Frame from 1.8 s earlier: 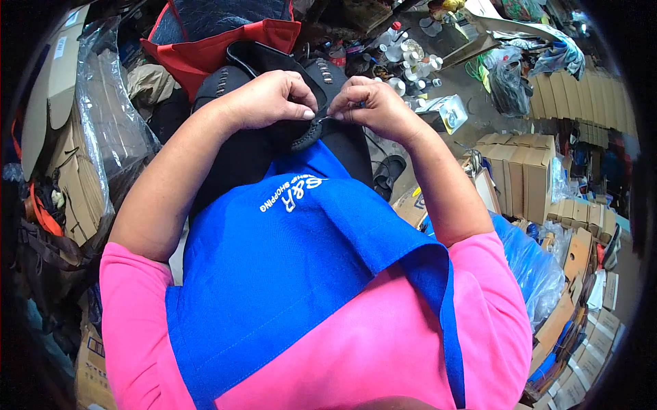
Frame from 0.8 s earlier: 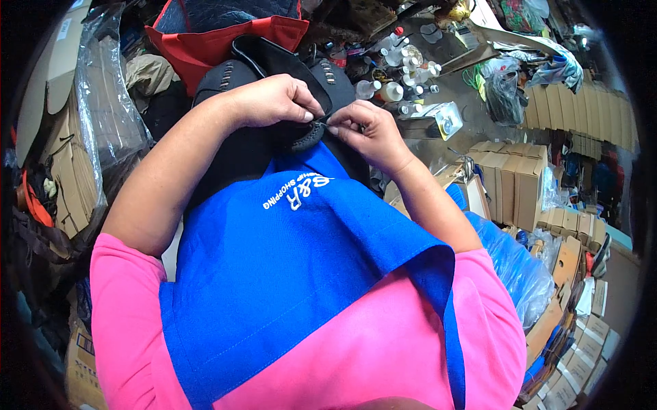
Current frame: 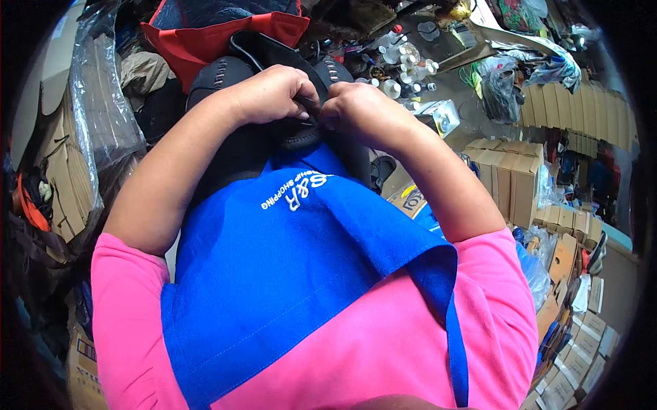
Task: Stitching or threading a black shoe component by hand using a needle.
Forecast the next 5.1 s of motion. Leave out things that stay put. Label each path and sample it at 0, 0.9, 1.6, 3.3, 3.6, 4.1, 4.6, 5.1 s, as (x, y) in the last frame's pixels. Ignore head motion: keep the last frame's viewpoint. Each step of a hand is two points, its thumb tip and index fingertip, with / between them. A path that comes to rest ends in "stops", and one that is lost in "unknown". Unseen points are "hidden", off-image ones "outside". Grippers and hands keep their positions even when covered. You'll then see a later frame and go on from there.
black shoe: (285, 87) (292, 93) (292, 93) (336, 89) (348, 91) (364, 98) (341, 80) (337, 84)
black thread: hidden (337, 107) (358, 126) stops
left hand: (301, 120)/(315, 109) (223, 49)/(258, 53) (173, 87)/(175, 62) (286, 51)/(277, 28) (341, 21)/(324, 9) (334, 39)/(333, 14) (313, 143)/(330, 121) (341, 104)/(349, 96)
right hand: (333, 123)/(329, 123) (385, 81)/(371, 82) (401, 112)/(399, 87) (358, 132)/(354, 138) (349, 143)/(354, 145) (372, 154)/(381, 160) (353, 117)/(356, 125) (355, 122)/(374, 132)

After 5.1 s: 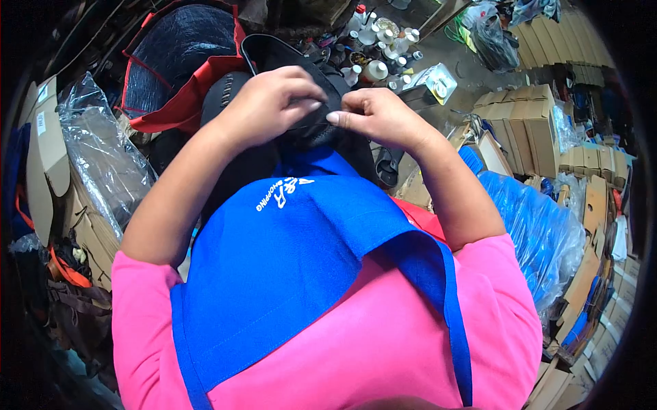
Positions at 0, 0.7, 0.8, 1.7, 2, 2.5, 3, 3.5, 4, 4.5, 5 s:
black shoe: (300, 92) (301, 93) (297, 94) (318, 94) (320, 96) (317, 95) (315, 94) stops
stitching needle (awl): hidden (379, 131) (358, 124) (345, 102) (346, 98) (359, 124) (357, 125) (352, 127) (351, 126) (340, 126) (344, 128)
black thread: (328, 127) (328, 127) (328, 127) (301, 140) (287, 147) (321, 130) (339, 121) (339, 119) (338, 119) (334, 123) (330, 127)
left hand: (312, 109)/(318, 99) (329, 110)/(317, 101) (326, 97)/(324, 88) unknown
right hand: (333, 120)/(357, 124) (389, 145)/(402, 153) (375, 133)/(378, 137) (352, 115)/(351, 97) (364, 109)/(354, 107) (380, 131)/(371, 122) (375, 132)/(366, 125) (365, 137)/(358, 128) (365, 135)/(358, 129) (364, 129)/(354, 122) (366, 132)/(353, 126)

